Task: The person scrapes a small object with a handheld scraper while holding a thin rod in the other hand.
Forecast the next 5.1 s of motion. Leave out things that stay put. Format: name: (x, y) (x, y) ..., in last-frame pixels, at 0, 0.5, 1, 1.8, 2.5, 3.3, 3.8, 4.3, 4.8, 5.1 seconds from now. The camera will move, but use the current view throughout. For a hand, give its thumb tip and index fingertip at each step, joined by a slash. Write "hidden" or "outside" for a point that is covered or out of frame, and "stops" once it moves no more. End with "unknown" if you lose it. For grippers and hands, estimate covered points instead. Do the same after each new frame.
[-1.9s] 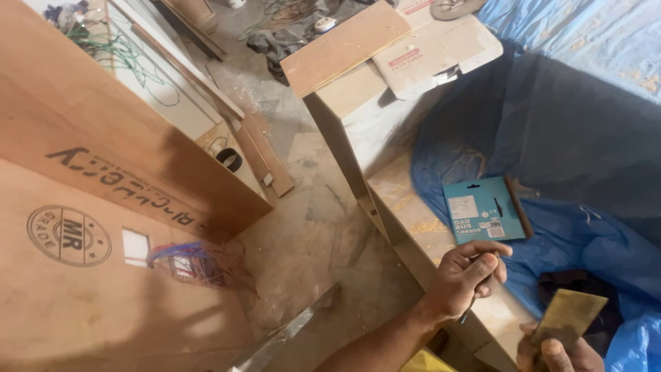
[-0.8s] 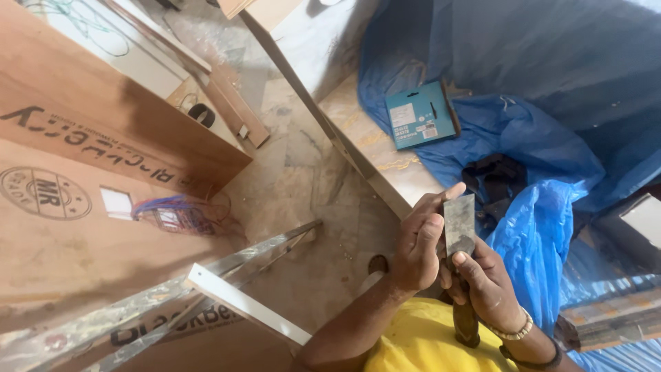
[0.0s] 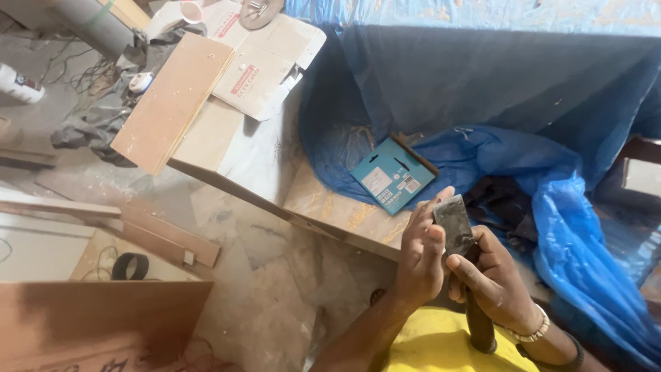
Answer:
wide metal chisel with wooden handle: (463, 250) (475, 241) (475, 237) (440, 233) (449, 229) (454, 235) (454, 219) (449, 225) stops
thin dark pencil: hidden hidden (461, 185) hidden hidden hidden (414, 188) (426, 189) (428, 193) (428, 187)
left hand: (438, 231)/(450, 193) (454, 209)/(471, 183) (463, 197)/(475, 195) (407, 211)/(415, 171) (426, 198)/(423, 220) (435, 201)/(439, 212) (412, 199)/(418, 184) (424, 198)/(434, 185) (434, 198)/(437, 177) (432, 200)/(434, 187)
right hand: (456, 259)/(456, 249) (467, 248)/(457, 234) (468, 244)/(455, 230) (436, 243)/(423, 234) (442, 236)/(430, 229) (445, 243)/(436, 236) (454, 225)/(434, 212) (448, 230)/(433, 222) (448, 233)/(435, 228) (448, 236)/(434, 225)

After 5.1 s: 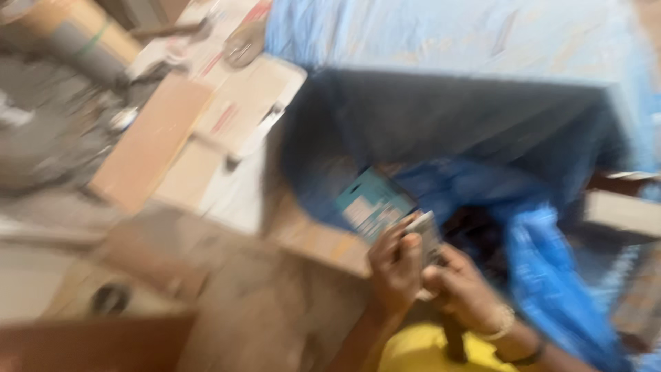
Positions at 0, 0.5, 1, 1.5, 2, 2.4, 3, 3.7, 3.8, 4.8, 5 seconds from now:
wide metal chisel with wooden handle: (432, 260) (430, 251) (421, 253) (433, 245) (435, 256) (434, 260) (440, 265) (436, 265) (436, 264) (435, 265) (433, 258)
thin dark pencil: (406, 222) (407, 212) (404, 220) (400, 228) (408, 222) (408, 227) (417, 237) (414, 237) (414, 238) (413, 230) (411, 228)
left hand: (410, 236)/(412, 222) (408, 220)/(410, 214) (398, 220)/(407, 225) (398, 228)/(408, 233) (408, 230)/(413, 212) (410, 239)/(415, 216) (431, 245)/(426, 216) (420, 248)/(422, 218) (418, 246)/(423, 217) (417, 243)/(418, 235) (419, 238)/(423, 245)
right hand: (429, 269)/(416, 257) (428, 260)/(412, 247) (422, 258)/(409, 251) (433, 252)/(425, 245) (437, 261)/(424, 252) (436, 267)/(423, 259) (441, 272)/(425, 263) (439, 271)/(425, 265) (440, 270)/(424, 264) (436, 270)/(418, 252) (437, 263)/(417, 249)

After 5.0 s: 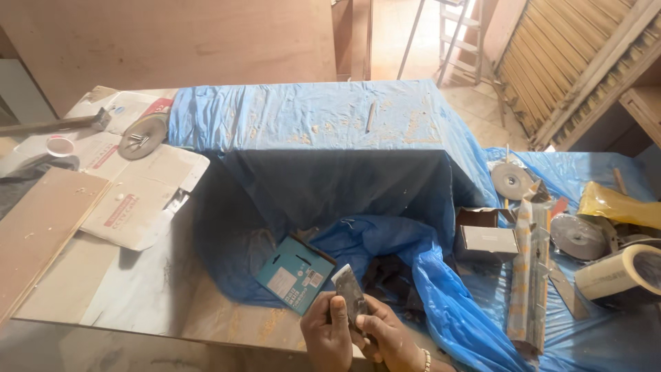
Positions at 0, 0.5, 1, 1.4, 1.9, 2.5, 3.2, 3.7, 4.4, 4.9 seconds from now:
wide metal chisel with wooden handle: (357, 312) (356, 308) (362, 317) (364, 317) (361, 311) (364, 306) (361, 310) (366, 323) (366, 312) (354, 319)
thin dark pencil: (332, 287) (329, 283) (332, 291) (330, 300) (328, 295) (330, 292) (331, 281) (339, 296) (326, 297) (332, 317)
left hand: (340, 295)/(346, 301) (331, 293)/(334, 276) (332, 295)/(334, 278) (343, 298)/(336, 281) (336, 286)/(340, 293) (335, 286)/(338, 306) (329, 291)/(343, 294) (338, 304)/(356, 308) (332, 301)/(340, 283) (326, 298)/(330, 281)
right hand: (360, 316)/(342, 307) (360, 312)/(343, 303) (365, 321)/(347, 310) (366, 322)/(350, 314) (361, 317)/(349, 312) (364, 312)/(356, 309) (362, 315)/(352, 310) (370, 329)/(358, 321) (369, 318)/(362, 320) (358, 326)/(341, 317)

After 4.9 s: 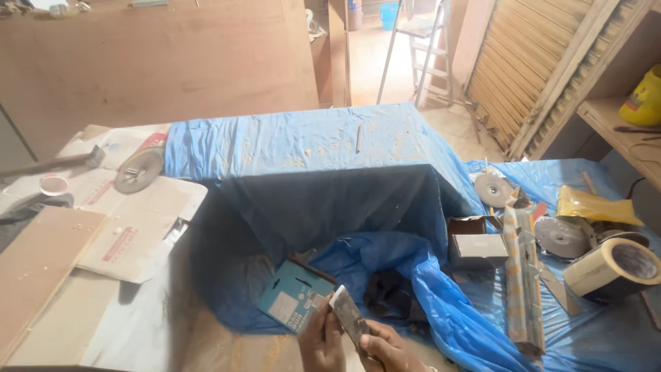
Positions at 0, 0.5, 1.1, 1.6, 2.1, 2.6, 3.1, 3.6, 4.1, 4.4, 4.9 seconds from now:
wide metal chisel with wooden handle: (359, 333) (377, 302) outside (262, 360) (266, 332) (266, 308) (238, 328) (245, 337) (247, 339) (287, 290) (250, 317)
thin dark pencil: (337, 334) (342, 352) (228, 368) (210, 340) (218, 302) (217, 289) (215, 277) (221, 282) (218, 288) (230, 316) (216, 276)
left hand: (330, 314)/(332, 296) (334, 350)/(338, 334) outside/(239, 354) (212, 349)/(223, 330) (219, 307)/(225, 291) (228, 311)/(238, 306) (211, 295)/(220, 279) (213, 301)/(218, 287) (211, 311)/(215, 296) (230, 319)/(239, 305) (216, 285)/(222, 272)
right hand: (364, 339)/(346, 332) (371, 314)/(370, 323) outside (263, 369)/(257, 371) (266, 335)/(267, 345) (265, 313)/(264, 322) (234, 337)/(235, 344) (243, 345)/(242, 353) (247, 346)/(246, 352) (278, 300)/(277, 313) (248, 324)/(247, 331)

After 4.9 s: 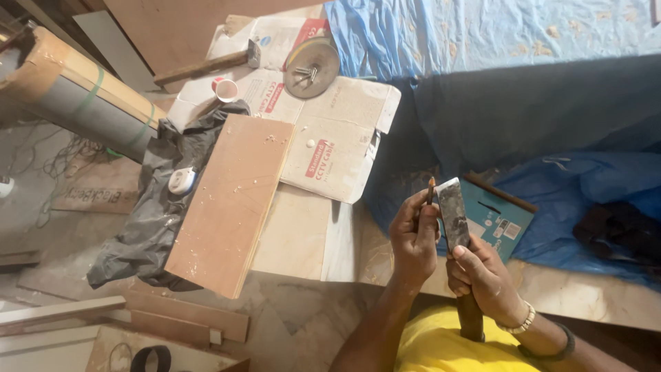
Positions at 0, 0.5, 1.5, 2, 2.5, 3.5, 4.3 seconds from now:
wide metal chisel with wooden handle: (459, 243) (456, 250) (459, 255) (549, 200) (460, 245) (499, 228) (418, 309)
thin dark pencil: (430, 197) (437, 203) (434, 215) (418, 226) (423, 207) (419, 225) (377, 277)
left hand: (431, 208)/(435, 193) (433, 216)/(436, 200) (434, 226)/(432, 207) (427, 236)/(431, 230) (424, 217)/(430, 204) (420, 233)/(427, 227) (374, 288)/(376, 276)
right hand: (459, 250)/(455, 256) (457, 257)/(451, 262) (464, 261)/(452, 265) (538, 215)/(531, 235) (465, 251)/(456, 257) (502, 232)/(494, 240) (423, 315)/(406, 311)

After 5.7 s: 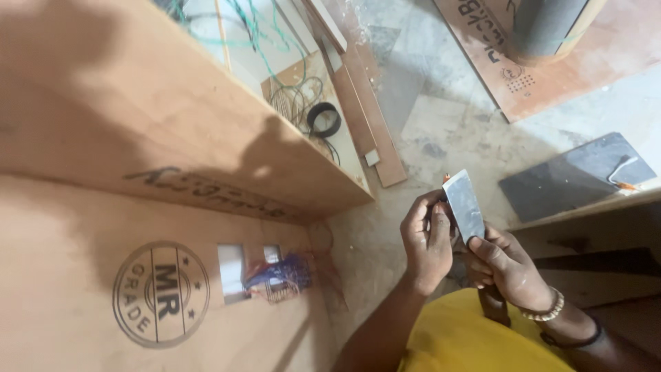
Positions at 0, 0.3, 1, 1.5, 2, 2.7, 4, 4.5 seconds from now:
wide metal chisel with wooden handle: (473, 235) (464, 186) (527, 140) (578, 79) (645, 61) (648, 3) (624, 35) outside
thin dark pencil: (443, 191) (451, 123) (475, 98) (607, 6) outside outside outside outside
left hand: (442, 205)/(449, 195) (445, 140)/(454, 131) (469, 102)/(479, 106) (589, 16)/(601, 19) outside outside outside outside
right hand: (480, 240)/(470, 244) (469, 191)/(457, 196) (530, 139)/(521, 145) (579, 78)/(560, 84) (647, 61)/(623, 60) (637, 2)/(620, 8) (623, 35)/(600, 42) outside/(655, 43)

